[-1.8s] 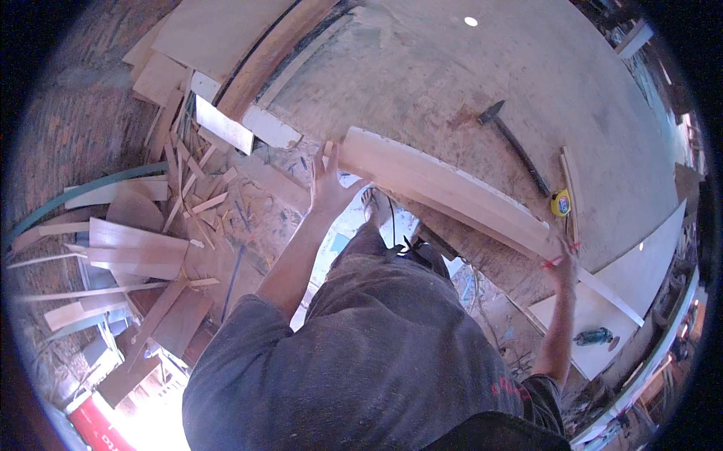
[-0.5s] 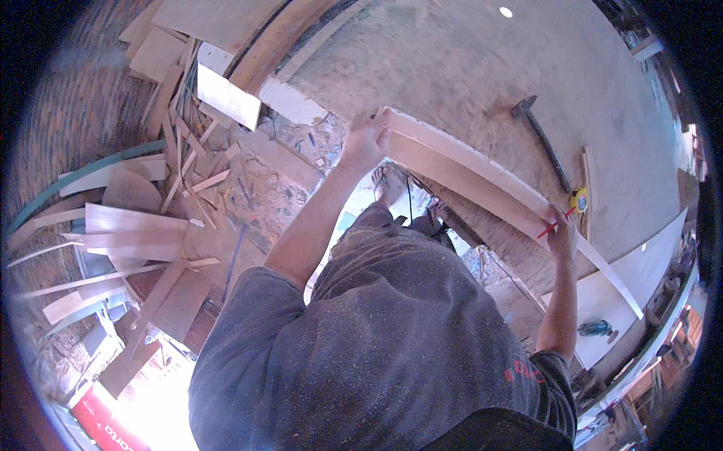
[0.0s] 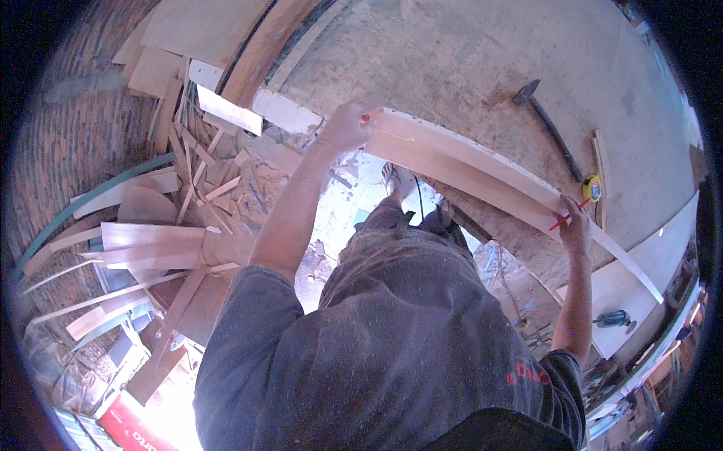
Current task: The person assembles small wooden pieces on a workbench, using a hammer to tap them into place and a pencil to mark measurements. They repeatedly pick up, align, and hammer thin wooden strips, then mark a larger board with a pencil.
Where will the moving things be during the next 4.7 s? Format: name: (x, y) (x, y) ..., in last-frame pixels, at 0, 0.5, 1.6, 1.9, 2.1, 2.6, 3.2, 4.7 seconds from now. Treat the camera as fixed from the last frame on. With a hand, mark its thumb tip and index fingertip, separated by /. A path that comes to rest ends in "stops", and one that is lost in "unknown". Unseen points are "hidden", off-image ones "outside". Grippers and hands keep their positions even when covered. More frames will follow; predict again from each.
wide pale wooden board: (469, 173) (469, 173) (469, 173) (469, 173) (469, 173) (469, 173) (469, 173) (358, 151)
long thin wooden strip: (537, 187) (534, 186) (513, 182) (509, 181) (509, 181) (518, 185) (557, 185) (635, 233)
red pencil: (568, 215) (569, 215) (409, 170) (388, 159) (384, 152) (396, 156) (575, 196) (597, 241)
left hand: (375, 124)/(377, 110) (375, 122)/(376, 112) (386, 124)/(391, 112) (388, 124)/(393, 112) (388, 124)/(393, 112) (388, 121)/(391, 111) (369, 145)/(355, 152) (264, 103)/(267, 102)
right hand: (561, 216)/(564, 196) (563, 219)/(565, 198) (410, 162)/(408, 152) (391, 152)/(386, 142) (387, 146)/(381, 134) (402, 150)/(395, 135) (562, 192)/(575, 178) (428, 170)/(452, 137)

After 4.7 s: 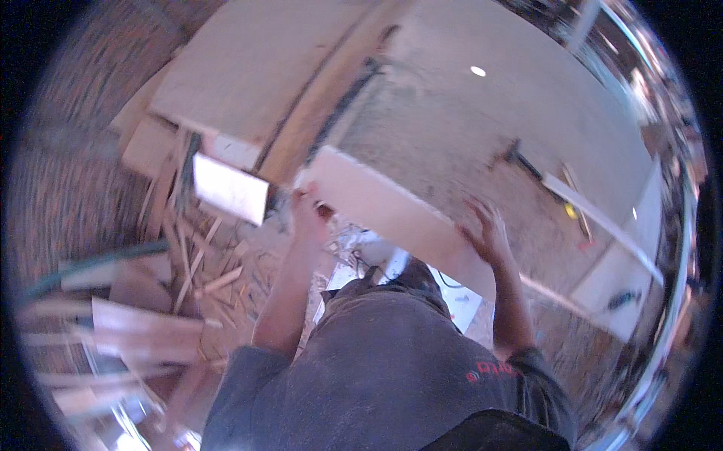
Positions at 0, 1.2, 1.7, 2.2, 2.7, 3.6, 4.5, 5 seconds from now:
wide pale wooden board: (407, 220) (408, 104) (414, 54) (410, 52) (389, 14) (375, 114) (432, 99) (450, 98)
dark-handled hammer: (533, 171) (533, 171) (533, 171) (533, 171) (533, 171) (535, 239) (555, 230) (555, 230)
left hand: (313, 181)/(310, 182) (336, 59)/(329, 66) (364, 33)/(349, 28) (366, 31)/(351, 27) (352, 33)/(335, 26) (273, 84)/(284, 87) (341, 95)/(351, 98) (416, 103)/(411, 114)
right hand: (460, 228)/(472, 198) (485, 184)/(497, 165) (447, 174)/(483, 132) (445, 174)/(479, 130) (486, 177)/(504, 164) (530, 240)/(535, 232) (506, 156)/(531, 120) (477, 139)/(472, 99)

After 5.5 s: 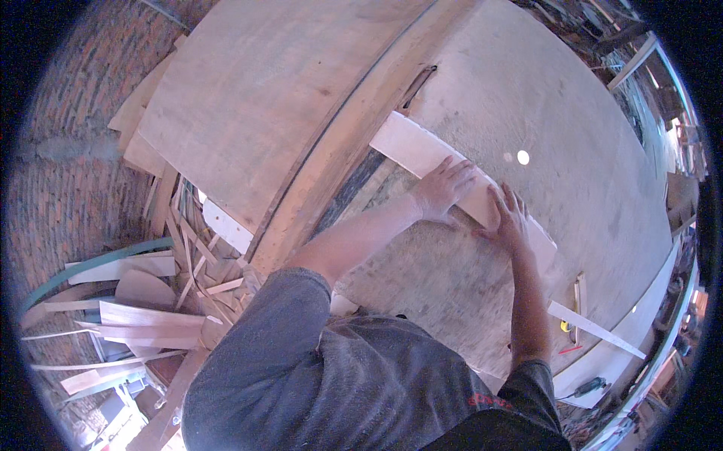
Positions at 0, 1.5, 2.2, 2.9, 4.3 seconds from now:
left hand: (457, 224)/(473, 179) (469, 204)/(484, 157) (469, 209)/(483, 160) (471, 198)/(483, 158) (471, 203)/(484, 157)
right hand: (479, 230)/(494, 185) (490, 215)/(498, 174) stops

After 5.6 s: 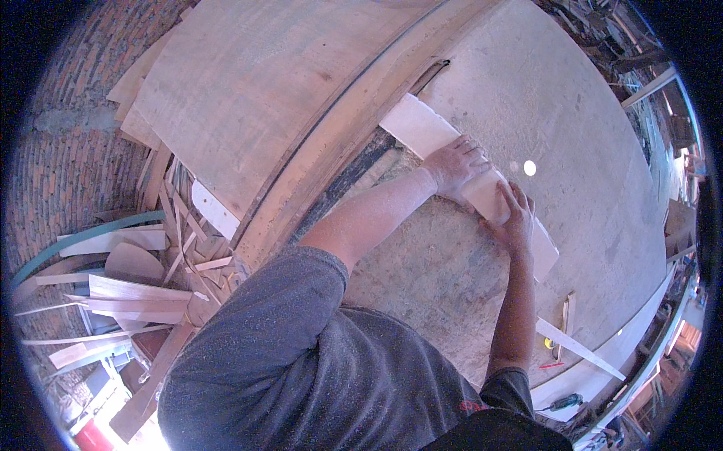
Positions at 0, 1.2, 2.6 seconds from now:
left hand: (471, 206)/(490, 163) (474, 198)/(492, 158) (475, 191)/(494, 152)

